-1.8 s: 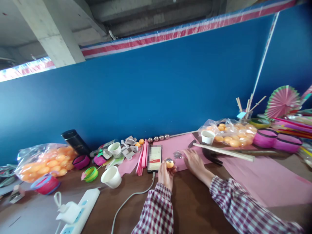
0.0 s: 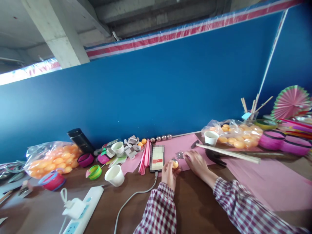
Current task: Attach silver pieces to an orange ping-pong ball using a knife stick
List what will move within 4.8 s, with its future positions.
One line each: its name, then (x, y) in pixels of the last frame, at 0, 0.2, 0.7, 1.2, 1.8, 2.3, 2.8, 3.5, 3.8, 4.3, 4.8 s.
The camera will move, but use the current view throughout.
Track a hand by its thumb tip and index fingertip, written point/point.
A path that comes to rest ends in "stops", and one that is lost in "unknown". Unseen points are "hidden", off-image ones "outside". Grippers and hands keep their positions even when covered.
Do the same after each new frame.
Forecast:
right hand: (187, 156)/(185, 157) (187, 156)/(185, 157) (185, 154)/(183, 155) (182, 155)/(182, 158) (179, 156)/(179, 156) (176, 159)/(176, 161) (176, 161)/(175, 162) (176, 161)/(176, 164) (176, 161)/(176, 164) (176, 162)/(175, 164) (176, 162)/(176, 161)

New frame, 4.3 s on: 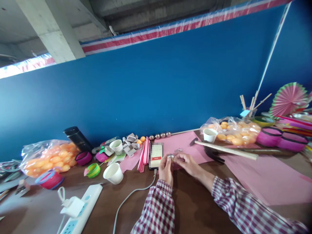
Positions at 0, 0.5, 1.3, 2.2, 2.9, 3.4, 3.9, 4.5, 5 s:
orange ping-pong ball with silver studs: (170, 158) (170, 159) (171, 159) (170, 160) (173, 160) stops
small hammer with pale wooden handle: (222, 149) (222, 149) (222, 149) (222, 149) (220, 151) (214, 189) (208, 191) (211, 186) (207, 191)
left hand: (170, 158)/(168, 154) (171, 159)/(169, 154) (171, 159)/(170, 154) (172, 158)/(171, 155) (178, 162)/(173, 156) (178, 163)/(174, 157) stops
right hand: (175, 160)/(174, 162) (175, 160)/(175, 159) (174, 161)/(171, 154) (176, 158)/(173, 156) (231, 154)/(223, 148) (230, 202)/(213, 182) (221, 203)/(207, 182) (222, 199)/(209, 177) (220, 202)/(206, 180)

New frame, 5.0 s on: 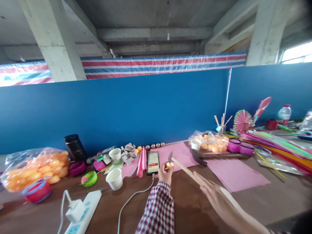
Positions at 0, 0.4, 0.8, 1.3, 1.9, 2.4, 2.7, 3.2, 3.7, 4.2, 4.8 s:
small hammer with pale wooden handle: (195, 178) (196, 180) (197, 178) (197, 179) (198, 181) (198, 180) (199, 179) (198, 182) (202, 182) (199, 183) (199, 183)
right hand: (204, 187)/(194, 173) (205, 188)/(197, 174) (205, 188)/(196, 174) (205, 188)/(197, 174) (207, 189)/(199, 174) (207, 190)/(199, 175) (209, 188)/(200, 173) (208, 190)/(200, 175) (211, 191)/(203, 176) (209, 191)/(200, 177) (208, 192)/(200, 178)

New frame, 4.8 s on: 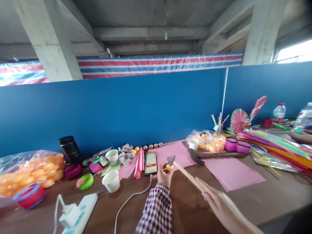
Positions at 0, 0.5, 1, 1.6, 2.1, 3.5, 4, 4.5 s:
small hammer with pale wooden handle: (197, 184) (198, 184) (201, 182) (198, 184) (201, 181) (199, 183) (197, 185) (197, 169)
left hand: (174, 168)/(169, 163) (174, 167)/(170, 163) (176, 168)/(172, 162) (172, 165)/(171, 162) (171, 165)/(171, 162) (166, 162)/(172, 165) (166, 162)/(171, 167) (164, 162)/(170, 166)
right hand: (206, 192)/(198, 178) (207, 192)/(199, 178) (209, 192)/(202, 177) (207, 191)/(201, 177) (209, 190)/(202, 175) (207, 191)/(201, 177) (206, 193)/(199, 179) (208, 180)/(201, 169)

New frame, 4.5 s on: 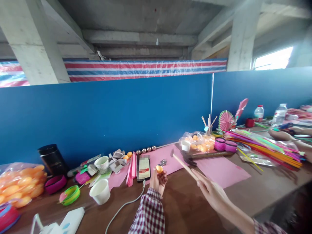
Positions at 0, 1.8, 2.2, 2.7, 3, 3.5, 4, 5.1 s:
small hammer with pale wooden handle: (189, 171) (185, 152) stops
left hand: (156, 166)/(162, 170) (158, 167)/(162, 169) (158, 167)/(162, 169) (158, 167)/(163, 169) (159, 167)/(163, 168) (159, 166)/(163, 168) (160, 165)/(159, 165) (161, 166)/(157, 163)
right hand: (199, 181)/(193, 170) (176, 160)/(172, 157) (168, 163)/(167, 164) (168, 163)/(167, 165) (170, 161)/(169, 164) (168, 164)/(167, 165) (168, 163)/(166, 165) (165, 162)/(165, 164)

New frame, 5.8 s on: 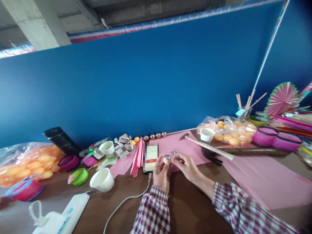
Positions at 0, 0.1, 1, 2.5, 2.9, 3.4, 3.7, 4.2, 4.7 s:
right hand: (173, 160)/(172, 161) (173, 161)/(172, 162) (172, 162)/(172, 164) (172, 163)/(170, 155) (172, 163)/(170, 157) (173, 162)/(170, 157) (173, 160)/(170, 156) stops

